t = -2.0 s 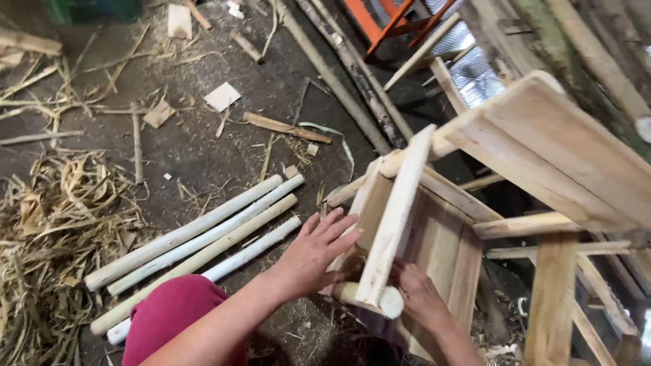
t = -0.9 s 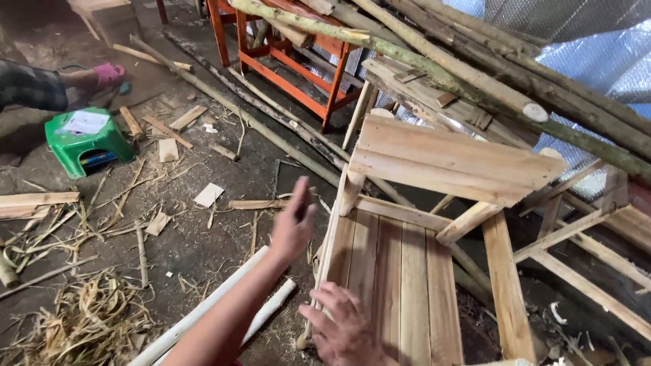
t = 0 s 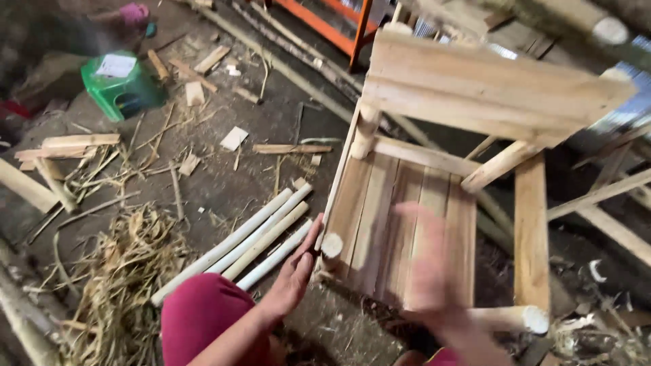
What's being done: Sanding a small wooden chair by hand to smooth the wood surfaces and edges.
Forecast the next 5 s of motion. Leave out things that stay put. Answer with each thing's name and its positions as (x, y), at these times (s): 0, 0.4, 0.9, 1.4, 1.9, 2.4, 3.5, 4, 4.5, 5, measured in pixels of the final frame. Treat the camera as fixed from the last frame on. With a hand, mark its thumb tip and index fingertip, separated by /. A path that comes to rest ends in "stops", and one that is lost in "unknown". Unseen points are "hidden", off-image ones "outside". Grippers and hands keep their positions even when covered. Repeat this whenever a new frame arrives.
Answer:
small wooden chair: (409, 193) (409, 193) (423, 195) (426, 193) (417, 190) (414, 176) (425, 203) (418, 201) stops
dark brown sandpaper piece: (317, 236) (315, 250) (312, 265) (293, 233) (335, 169) hidden (373, 302) (388, 337) outside (595, 296)
left hand: (312, 253)/(322, 219) (340, 272)/(361, 240) (308, 253)/(328, 249) (294, 238)/(291, 221) (337, 171)/(339, 160) (330, 160)/(333, 156) (373, 302)/(371, 300) (387, 347)/(387, 344) outside unknown
right hand: (411, 248)/(400, 210) (488, 264)/(508, 229) (483, 265)/(493, 226) (486, 266)/(493, 229) (489, 267)/(495, 229) (497, 267)/(509, 232) (515, 259)/(520, 227) outside/(510, 358) outside (649, 283)/(633, 293)

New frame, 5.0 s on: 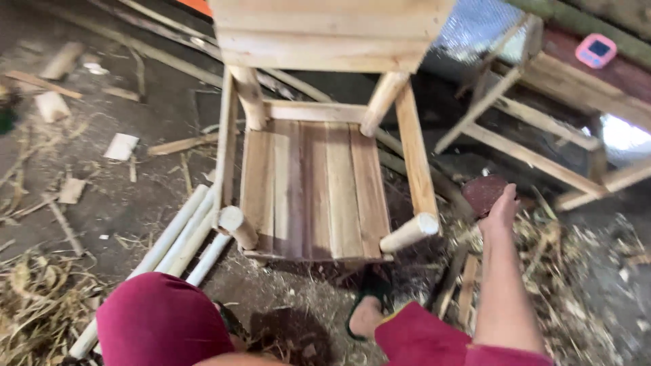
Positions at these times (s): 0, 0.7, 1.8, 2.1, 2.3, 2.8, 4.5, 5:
small wooden chair: (315, 153) (310, 158) (323, 144) (317, 150) (330, 141) (349, 138) (322, 144) (326, 138)
dark brown sandpaper piece: (485, 194) (414, 141) (424, 145) (427, 146) (374, 213) (351, 252) (284, 241) (331, 233)
right hand: (516, 169)/(510, 182) (429, 129)/(403, 127) (389, 203)/(397, 174) (429, 153)/(439, 138) (367, 223)/(391, 202) (322, 262)/(340, 251) (286, 209)/(284, 211) (341, 256)/(334, 241)

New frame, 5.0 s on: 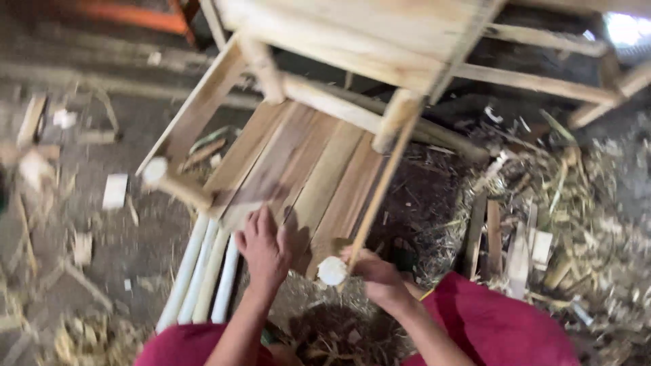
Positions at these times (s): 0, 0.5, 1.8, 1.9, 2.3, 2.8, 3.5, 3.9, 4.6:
small wooden chair: (305, 147) (315, 147) (313, 154) (314, 154) (300, 171) (310, 174) (310, 174) (294, 174) (300, 168)
dark brown sandpaper piece: (344, 249) (382, 165) (340, 313) (359, 301) (320, 294) (329, 286) (337, 277) (322, 277) (343, 275)
left hand: (283, 230)/(266, 207) (300, 234)/(288, 215) (304, 230)/(292, 211) (304, 231)/(293, 212) (303, 226)/(295, 210) (262, 250)/(240, 243) (327, 269)/(330, 268) (328, 279)/(324, 268) (328, 279)/(338, 274)
right hand: (361, 270)/(350, 256) (380, 184)/(382, 159) (341, 310)/(337, 306) (349, 315)/(345, 324) (341, 294)/(334, 291) (335, 297)/(334, 294) (395, 249)/(393, 221) (366, 245)/(361, 235) (374, 255)/(367, 231)

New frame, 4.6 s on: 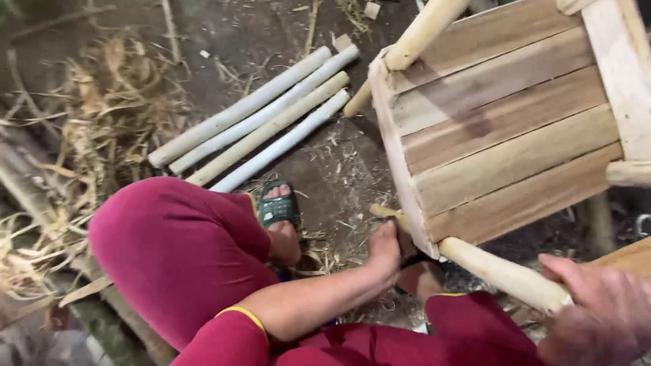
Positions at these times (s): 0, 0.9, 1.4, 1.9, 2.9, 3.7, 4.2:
small wooden chair: (509, 117) (508, 141) (543, 159) (563, 172) (514, 127) (631, 169) (515, 135)
dark brown sandpaper piece: (403, 239) (357, 99) (343, 47) (454, 24) (385, 140) outside hidden
left hand: (388, 229)/(398, 233) (353, 134)/(355, 103) (337, 61)/(339, 66) (449, 18)/(448, 31) (382, 158)/(396, 160) outside unknown
right hand: (552, 302)/(545, 261) (523, 323)/(515, 312) (519, 352)/(511, 340) unknown

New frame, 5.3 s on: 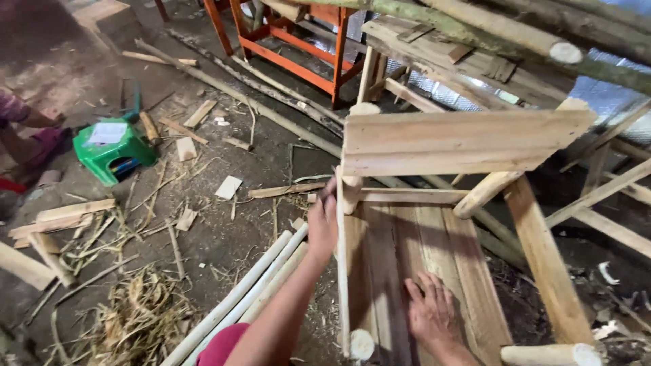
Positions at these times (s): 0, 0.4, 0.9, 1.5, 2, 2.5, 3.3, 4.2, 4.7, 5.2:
small wooden chair: (412, 239) (416, 236) (412, 233) (414, 233) (413, 240) (419, 236) (416, 237) (416, 240) (407, 228) (397, 215)
dark brown sandpaper piece: (332, 185) hidden hidden hidden hidden hidden hidden hidden (349, 209) (344, 218)
left hand: (331, 199)/(337, 183) (329, 311)/(332, 284) (334, 215)/(342, 210) (337, 335)/(331, 314) (337, 343)/(340, 320) (335, 326)/(333, 310) (362, 286)/(372, 279) (336, 265)/(349, 267) (341, 217)/(343, 210) (344, 221)/(347, 211)
right hand: (416, 304)/(408, 281) (413, 301)/(407, 279) (411, 294)/(407, 272) (409, 293)/(402, 273) (409, 294)/(405, 274) (410, 294)/(410, 274) (408, 295)/(407, 275) (419, 300)/(411, 277) unknown

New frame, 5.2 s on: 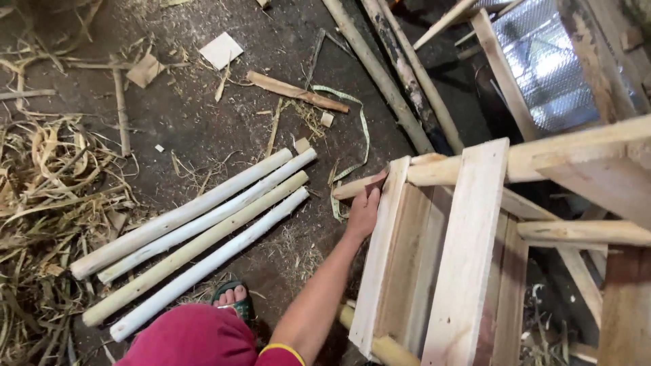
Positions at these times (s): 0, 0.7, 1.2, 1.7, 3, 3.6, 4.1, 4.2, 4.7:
small wooden chair: (483, 244) (466, 244) (462, 256) (484, 281) (474, 269) (476, 266) (485, 271) (475, 268) (484, 267)
dark brown sandpaper piece: (375, 184) (315, 280) (311, 314) outside (434, 213) (482, 214) outside outside outside
left hand: (375, 189)/(382, 177) (323, 281)/(319, 280) (313, 301)/(310, 300) outside outside/(382, 324) outside/(385, 340) outside/(386, 339) outside/(385, 332) (365, 355)/(388, 322)
right hand: (441, 340)/(450, 324) (437, 309)/(440, 283) (431, 309)/(435, 287) (452, 344)/(451, 315) (424, 234)/(422, 211) (475, 224)/(475, 207) outside outside/(463, 353) outside

